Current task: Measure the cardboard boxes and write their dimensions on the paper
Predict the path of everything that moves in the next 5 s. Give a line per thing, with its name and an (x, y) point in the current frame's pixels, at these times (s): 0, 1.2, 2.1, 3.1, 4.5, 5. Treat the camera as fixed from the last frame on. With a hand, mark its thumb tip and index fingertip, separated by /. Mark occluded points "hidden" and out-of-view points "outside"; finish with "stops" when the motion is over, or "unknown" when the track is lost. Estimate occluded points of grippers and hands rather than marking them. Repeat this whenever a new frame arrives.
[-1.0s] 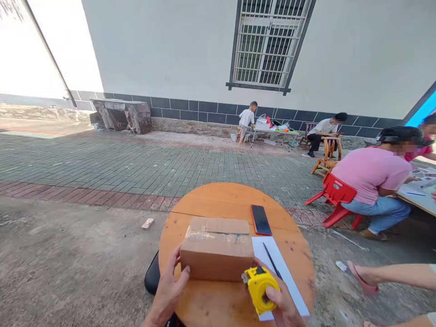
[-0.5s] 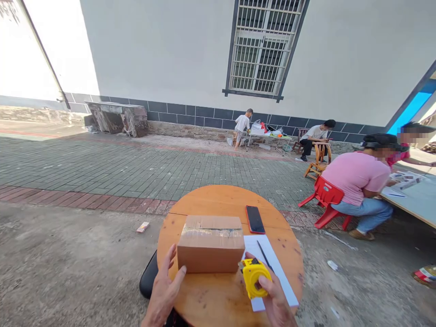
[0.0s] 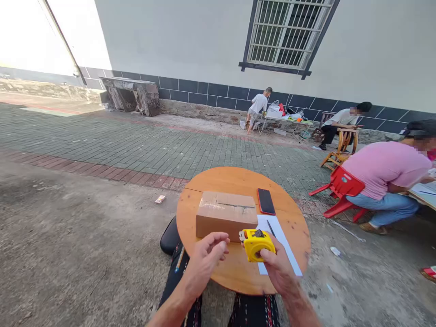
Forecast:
yellow tape measure: (258, 245) (271, 223) (268, 195) (273, 201) stops
left hand: (226, 240)/(227, 238) (203, 199)/(197, 209) (209, 193)/(202, 197) (211, 191)/(209, 192) stops
right hand: (260, 250)/(254, 238) (269, 231)/(267, 217) (268, 202)/(265, 194) (274, 209)/(269, 199) (267, 206)/(266, 200) (268, 206)/(267, 199)

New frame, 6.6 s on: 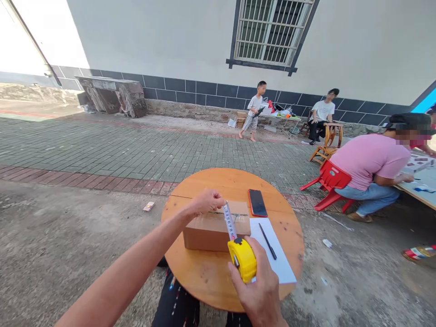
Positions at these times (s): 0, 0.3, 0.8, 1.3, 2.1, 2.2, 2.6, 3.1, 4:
yellow tape measure: (243, 259) (238, 254) (235, 246) (231, 250) (227, 257) (225, 254) (228, 254) (231, 253) (232, 251)
left hand: (227, 204)/(220, 207) (229, 203)/(225, 206) stops
right hand: (235, 263)/(247, 239) (228, 257)/(243, 234) (226, 244)/(240, 227) (220, 250)/(236, 230) (217, 265)/(229, 236) (218, 264)/(229, 234) (221, 259)/(234, 231) (224, 262)/(235, 234) (222, 258)/(236, 232)

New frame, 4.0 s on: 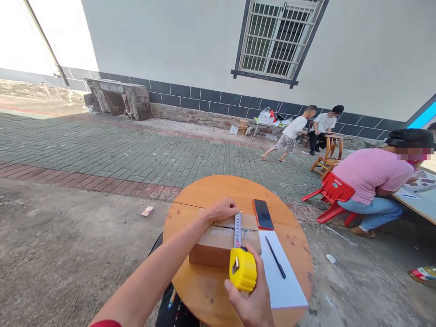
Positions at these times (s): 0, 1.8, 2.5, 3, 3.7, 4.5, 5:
brown cardboard box: (222, 241) (207, 252) (214, 251) stops
yellow tape measure: (243, 269) (270, 239) (254, 297) outside (222, 307) (222, 313) (221, 314)
left hand: (238, 212)/(234, 214) (191, 236)/(185, 239) (238, 272)/(228, 290) (220, 265)/(208, 274) (222, 220)/(212, 222) (217, 220)/(213, 225) (216, 219)/(212, 226)
right hand: (232, 277)/(247, 248) (280, 240)/(267, 233) outside/(249, 269) outside/(264, 313) outside/(226, 276) outside/(226, 284) (206, 325)/(223, 282)

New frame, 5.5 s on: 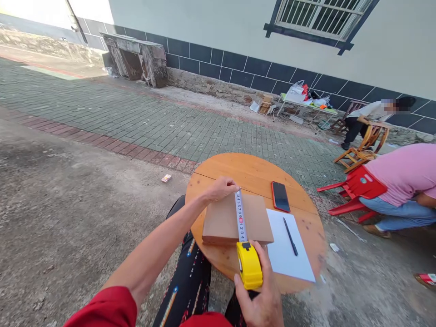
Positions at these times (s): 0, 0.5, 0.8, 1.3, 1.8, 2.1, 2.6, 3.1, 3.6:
brown cardboard box: (237, 219) (237, 219) (237, 219) (241, 219) (240, 218) (240, 218) (238, 198) stops
yellow tape measure: (249, 265) (269, 286) (307, 263) (286, 229) (284, 200) (276, 199) (280, 216) (247, 243) (233, 228)
left hand: (239, 188)/(236, 193) (244, 281)/(253, 253) (205, 226)/(197, 210) (220, 216)/(220, 209) (210, 215)/(213, 207) (210, 220)/(207, 209) (216, 203)/(215, 198) (209, 205)/(210, 199) (207, 207)/(209, 202)
right hand: (244, 271)/(257, 245) (265, 298)/(270, 270) (304, 269)/(309, 253) (288, 230)/(287, 221) (283, 198)/(283, 194) (277, 197)/(277, 194) (287, 213)/(281, 209) (248, 253)/(248, 234) (231, 236)/(233, 221)

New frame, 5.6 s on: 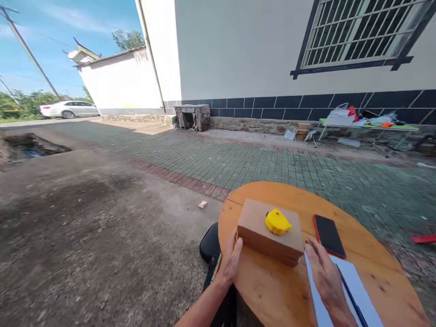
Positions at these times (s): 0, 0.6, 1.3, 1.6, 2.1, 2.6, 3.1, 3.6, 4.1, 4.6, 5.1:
black pen: (353, 300) (363, 296) outside outside outside (359, 297) (348, 289) (346, 289) (345, 289) (349, 292) (350, 291)
left hand: (240, 241)/(239, 231) outside outside/(341, 315) outside/(337, 316) outside/(340, 315) outside/(340, 313) stops
right hand: (311, 250)/(309, 244) (376, 313)/(372, 317) outside outside (379, 295)/(370, 298) (331, 273)/(330, 278) (325, 269)/(323, 275) stops

